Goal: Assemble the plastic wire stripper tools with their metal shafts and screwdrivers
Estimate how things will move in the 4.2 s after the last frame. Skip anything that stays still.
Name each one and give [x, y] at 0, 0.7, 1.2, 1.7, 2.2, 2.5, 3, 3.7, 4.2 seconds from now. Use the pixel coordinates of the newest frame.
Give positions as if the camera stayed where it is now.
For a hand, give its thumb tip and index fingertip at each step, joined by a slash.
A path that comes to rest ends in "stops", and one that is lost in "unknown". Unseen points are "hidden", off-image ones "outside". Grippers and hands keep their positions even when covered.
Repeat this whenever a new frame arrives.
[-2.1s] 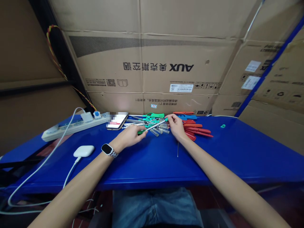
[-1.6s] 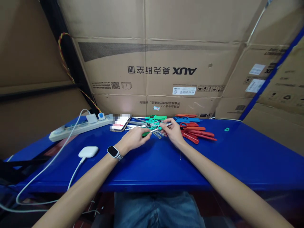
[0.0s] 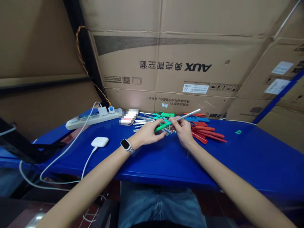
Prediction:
green plastic handle with metal shaft: [167, 124] [172, 116] [175, 120] [157, 129] [150, 143] [162, 143] stops
small screwdriver with translucent purple-red handle: [188, 154] [188, 154] [188, 154] [188, 154] [188, 154] [188, 154] [187, 147] [160, 119] [162, 116]
left hand: [166, 133]/[166, 126] [167, 130]/[168, 132] [148, 113]/[148, 125] [145, 116]/[144, 129] [160, 124]/[150, 134] [164, 129]/[155, 137] [168, 135]/[159, 141] [164, 127]/[161, 131] [166, 125]/[161, 129]
right hand: [171, 118]/[171, 121] [169, 119]/[164, 124] [170, 120]/[168, 119] [159, 135]/[159, 130] [152, 147]/[151, 137] [174, 128]/[173, 128] [184, 137]/[180, 130] [159, 114]/[165, 109] [160, 113]/[165, 107]

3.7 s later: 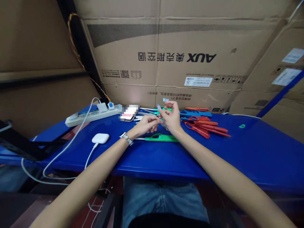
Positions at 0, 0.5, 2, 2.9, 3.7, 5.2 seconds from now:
green plastic handle with metal shaft: [153, 139] [153, 139] [159, 137] [154, 136] [154, 136] [159, 137]
small screwdriver with translucent purple-red handle: [161, 114] [163, 110] [173, 118] [173, 116] [171, 117] [177, 117]
left hand: [165, 122]/[162, 126] [167, 121]/[162, 125] [161, 140]/[159, 135] [162, 128]/[161, 129] [161, 128]/[160, 129] [167, 130]/[164, 128]
right hand: [159, 109]/[166, 104] [160, 108]/[166, 102] [170, 114]/[171, 117] [172, 110]/[172, 113] [170, 112]/[170, 115] [173, 110]/[173, 114]

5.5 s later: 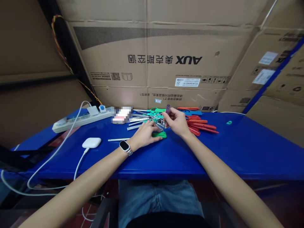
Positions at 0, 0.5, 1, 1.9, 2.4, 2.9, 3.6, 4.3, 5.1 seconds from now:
green plastic handle with metal shaft: [155, 135] [152, 134] [151, 134] [144, 135] stops
small screwdriver with translucent purple-red handle: [166, 118] [163, 121] stops
left hand: [163, 138]/[161, 133] [158, 137]/[157, 132] [158, 137]/[156, 133] [168, 108]/[166, 108] [167, 109]/[163, 109] [167, 110]/[164, 109] [167, 111]/[163, 110] [167, 111]/[164, 112] [164, 110]/[166, 111]
right hand: [162, 113]/[166, 117] [159, 116]/[162, 119] [158, 117]/[161, 121] [157, 118]/[162, 123] [156, 120]/[163, 123] [158, 120]/[163, 122] [157, 121]/[164, 122] [157, 120]/[163, 121] [159, 119]/[160, 122]

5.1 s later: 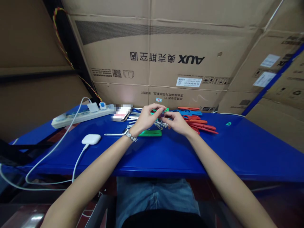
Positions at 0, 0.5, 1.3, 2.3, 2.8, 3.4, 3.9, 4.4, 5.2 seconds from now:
green plastic handle with metal shaft: [143, 134] [143, 134] [143, 134] [143, 134] [143, 134] [151, 131] stops
small screwdriver with translucent purple-red handle: [161, 120] [162, 121] [161, 120] [162, 121] [163, 120] [162, 120] [164, 119] [167, 118] [175, 124]
left hand: [165, 109]/[167, 110] [167, 111]/[167, 111] [165, 110]/[168, 111] [167, 110]/[165, 112] [161, 113]/[163, 112] [158, 135]/[157, 131] [160, 136]/[157, 133] stops
right hand: [160, 118]/[160, 121] [159, 119]/[159, 119] [159, 119]/[162, 123] [158, 118]/[163, 119] [160, 117]/[162, 119] [159, 117]/[166, 118] [158, 114]/[162, 113] [164, 110]/[160, 111] [169, 108]/[169, 113]

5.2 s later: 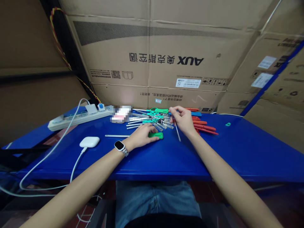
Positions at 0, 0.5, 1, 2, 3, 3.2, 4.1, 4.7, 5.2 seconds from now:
green plastic handle with metal shaft: [152, 136] [150, 137] [158, 125] [154, 109] [158, 111] stops
small screwdriver with translucent purple-red handle: [176, 126] [178, 144] [178, 141] stops
red plastic handle shell: hidden hidden hidden hidden [181, 123] [183, 123] [178, 118] [151, 136] [155, 140]
red plastic handle shell: hidden hidden hidden hidden hidden hidden [184, 121] [152, 133] [157, 130]
left hand: [160, 139]/[157, 135] [155, 140]/[156, 135] [162, 130]/[167, 124] [147, 112]/[151, 109] [175, 121]/[176, 117] [177, 122]/[177, 116] [171, 119]/[173, 118] [148, 131]/[147, 133] [148, 134]/[146, 137]
right hand: [169, 109]/[169, 114] [166, 130]/[168, 129] [165, 130]/[158, 120] [161, 111]/[160, 108] [183, 122]/[180, 118] [185, 126]/[183, 116] [183, 120]/[179, 118] [150, 139]/[145, 132] [163, 129]/[157, 129]

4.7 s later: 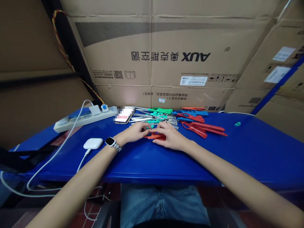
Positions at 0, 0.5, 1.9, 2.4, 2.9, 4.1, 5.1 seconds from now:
red plastic handle shell: [155, 137] [159, 141] stops
red plastic handle shell: [156, 134] [161, 132] [168, 111] [165, 112] stops
left hand: [152, 131]/[151, 134] [152, 135]/[150, 138] [152, 134]/[150, 136] [146, 116]/[148, 116] [154, 116]/[153, 117] [155, 121]/[160, 120] [153, 122]/[159, 119]
right hand: [154, 140]/[149, 133] [168, 129]/[161, 130] [170, 115]/[170, 115] [165, 113]/[163, 110] [167, 124]/[167, 124] [161, 124]/[158, 118] [168, 122]/[160, 122]

